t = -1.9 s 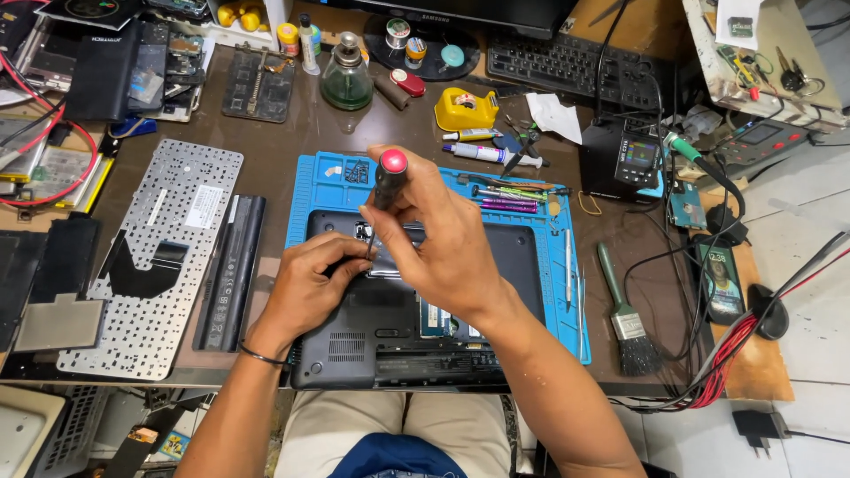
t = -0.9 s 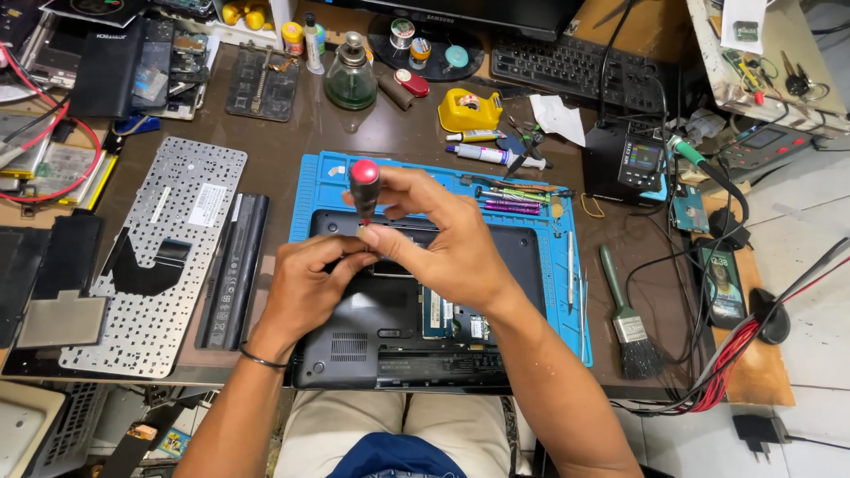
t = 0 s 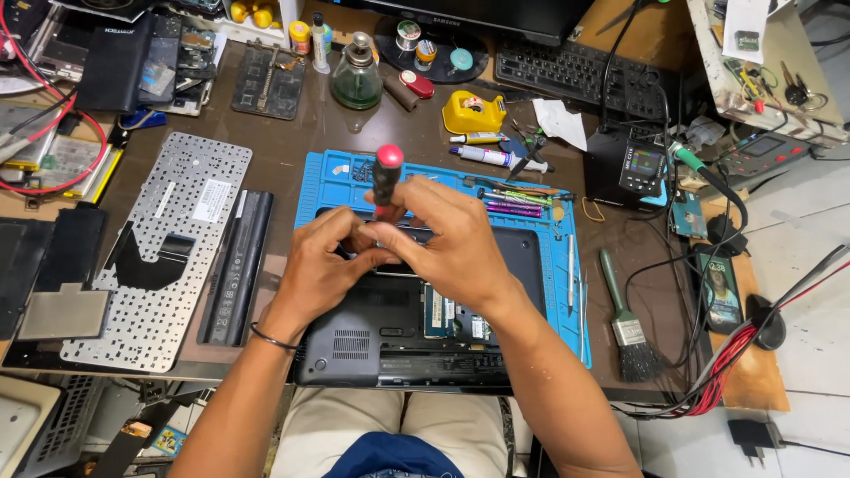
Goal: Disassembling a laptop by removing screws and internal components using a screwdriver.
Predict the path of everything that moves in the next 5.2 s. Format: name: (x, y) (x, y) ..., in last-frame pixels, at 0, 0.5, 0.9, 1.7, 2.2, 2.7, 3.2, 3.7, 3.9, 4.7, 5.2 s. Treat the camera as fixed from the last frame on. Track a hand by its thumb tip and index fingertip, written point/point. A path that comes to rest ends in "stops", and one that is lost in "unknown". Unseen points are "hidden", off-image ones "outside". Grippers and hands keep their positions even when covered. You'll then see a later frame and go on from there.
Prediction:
black and red screwdriver: (382, 202) (341, 206) (321, 201) (301, 202) (303, 203) (303, 203) (302, 201) (300, 199) (301, 201) (301, 203) (284, 211)
left hand: (393, 252)/(369, 244) (383, 252)/(357, 257) (376, 239)/(362, 251) (358, 232)/(355, 245) (353, 234)/(353, 245) (352, 234)/(352, 245) (353, 234)/(351, 245) (355, 233)/(353, 247) (356, 233)/(352, 247) (353, 233)/(353, 247) (349, 236)/(353, 246)
right hand: (363, 223)/(371, 211) (430, 198)/(421, 162) (456, 278)/(458, 255) (387, 240)/(387, 231) (367, 230)/(373, 226) (368, 236)/(372, 229) (369, 236)/(372, 233) (375, 228)/(372, 227) (379, 227)/(372, 228) (367, 223)/(373, 224) (366, 229)/(371, 231)

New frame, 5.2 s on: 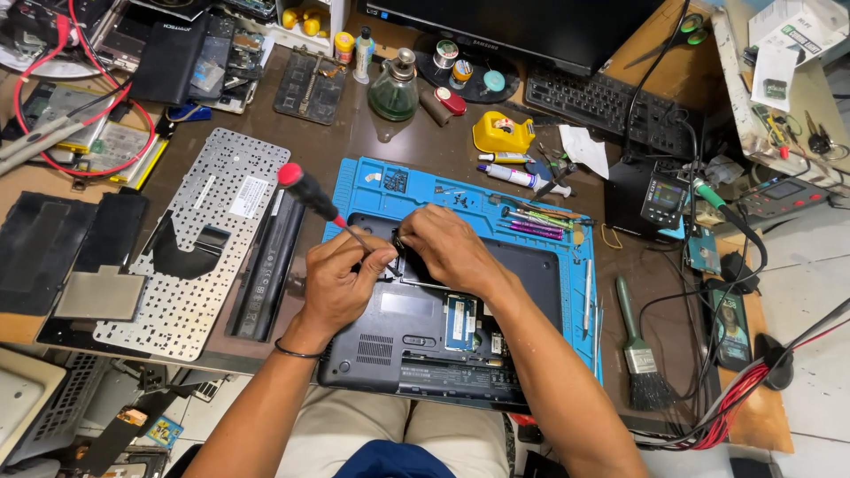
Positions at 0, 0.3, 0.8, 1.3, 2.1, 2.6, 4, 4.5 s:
black and red screwdriver: (333, 216) (344, 177) (558, 202) (541, 180) (491, 177) (468, 164) stops
left hand: (393, 246)/(394, 255) (400, 228)/(399, 249) (418, 215)/(417, 200) (411, 248)/(401, 250) (411, 258)/(406, 250) (430, 215)/(440, 210) (435, 219)/(436, 212) (436, 213)/(445, 206)
right hand: (403, 240)/(407, 242) (453, 202)/(436, 193) (540, 218)/(536, 211) (511, 192)/(520, 178) (469, 190)/(464, 184) (515, 119)/(519, 82) (440, 188)/(446, 150) (445, 169)/(447, 145)

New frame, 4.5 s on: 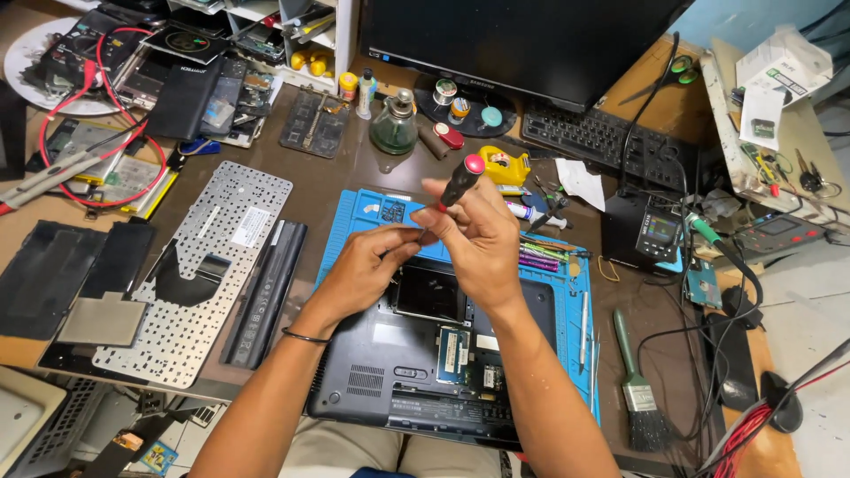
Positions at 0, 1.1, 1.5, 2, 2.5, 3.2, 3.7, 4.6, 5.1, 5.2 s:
black and red screwdriver: (448, 200) (438, 188) (462, 197) (542, 202) (568, 215) (604, 251) (597, 257) (621, 271) (636, 275) (637, 275)
left hand: (424, 246)/(433, 239) (423, 239)/(425, 234) (404, 237)/(412, 217) (408, 265)/(412, 256) (422, 267)/(427, 252) (456, 237)/(452, 233) (404, 283)/(392, 274) (412, 282)/(408, 280) (435, 281)/(423, 261) (427, 276)/(421, 254)
right hand: (430, 206)/(432, 184) (423, 205)/(429, 168) (439, 211)/(442, 192) (517, 206)/(521, 190) (549, 210)/(554, 210) (586, 241)/(590, 243) (575, 251)/(582, 249) (605, 262)/(609, 261) (625, 264)/(628, 264) (630, 267)/(633, 264)

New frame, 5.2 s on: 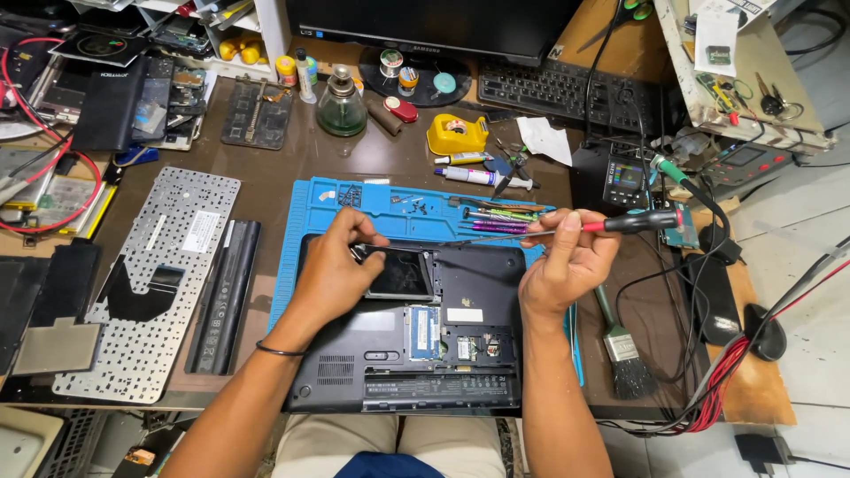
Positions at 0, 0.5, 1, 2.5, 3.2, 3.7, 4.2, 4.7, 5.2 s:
black and red screwdriver: (588, 227) (640, 236) (456, 234) (440, 215) (452, 192) (584, 349) (599, 399) (675, 422) (691, 418)
black hard drive caddy with metal frame: (397, 272) (363, 227) (344, 206) (308, 211) (183, 263) (256, 183) (267, 182) (266, 186) (264, 191)
left hand: (379, 258)/(369, 236) (333, 224)/(322, 212) (320, 217)/(298, 201) (299, 231)/(250, 218) (188, 279)/(147, 258) (254, 188)/(249, 176) (299, 209)/(240, 172) (299, 207)/(245, 182) (341, 295)/(336, 250)
right hand: (580, 219)/(584, 216) (614, 228)/(625, 222) (446, 262)/(433, 252) (415, 228)/(420, 234) (443, 207)/(449, 198) (566, 358)/(552, 334) (576, 410)/(561, 388) (660, 441)/(642, 408) (708, 419)/(691, 396)

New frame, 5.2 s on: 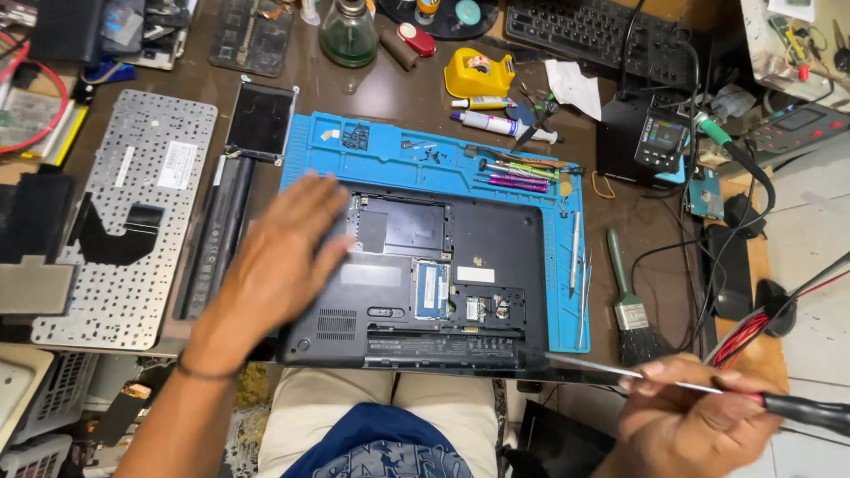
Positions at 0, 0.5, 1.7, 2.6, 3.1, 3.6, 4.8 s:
black and red screwdriver: (730, 394) (676, 373) (656, 361) (620, 340) (578, 308) (593, 321) (605, 307)
left hand: (352, 242)/(347, 191) (382, 331)/(382, 269) (381, 324)/(383, 271) (537, 329)/(544, 328) (524, 324)/(523, 324) (548, 330)/(513, 327) (556, 355)/(541, 310)
right hand: (753, 398)/(730, 371) (669, 368)/(663, 355) (642, 353)/(640, 342) (752, 340)/(676, 285) (648, 333)/(612, 300) (669, 368)/(685, 303) (599, 306)/(637, 271)

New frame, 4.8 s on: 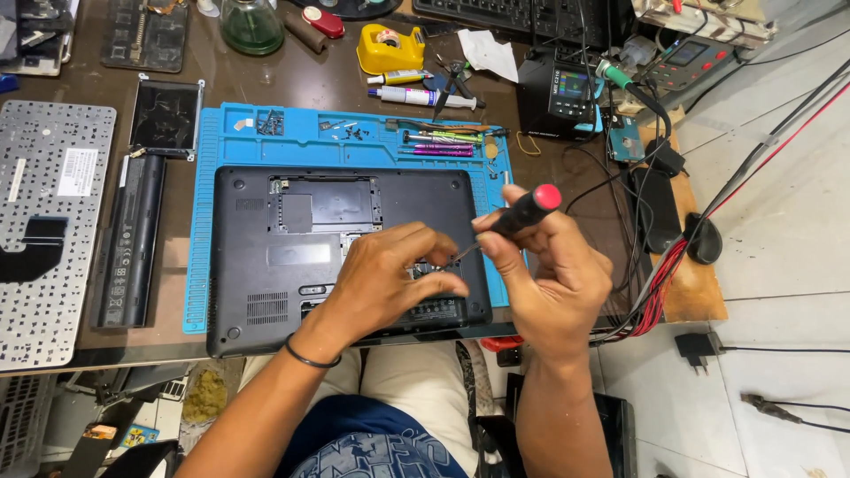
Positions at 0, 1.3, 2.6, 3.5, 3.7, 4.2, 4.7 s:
black and red screwdriver: (491, 234) (655, 370) (525, 277) (509, 272) (508, 272) (480, 293) (480, 271)
left hand: (468, 295)/(451, 256) (366, 124)/(365, 119) (477, 312)/(499, 288) (468, 294)/(485, 279) (467, 295)/(484, 282) (462, 303)/(462, 300) (462, 290)/(461, 285)
right hand: (486, 235)/(514, 194) (683, 378)/(722, 350) (526, 280)/(612, 244) (505, 275)/(572, 248) (499, 281)/(569, 247) (494, 350)/(525, 234) (504, 318)/(524, 224)

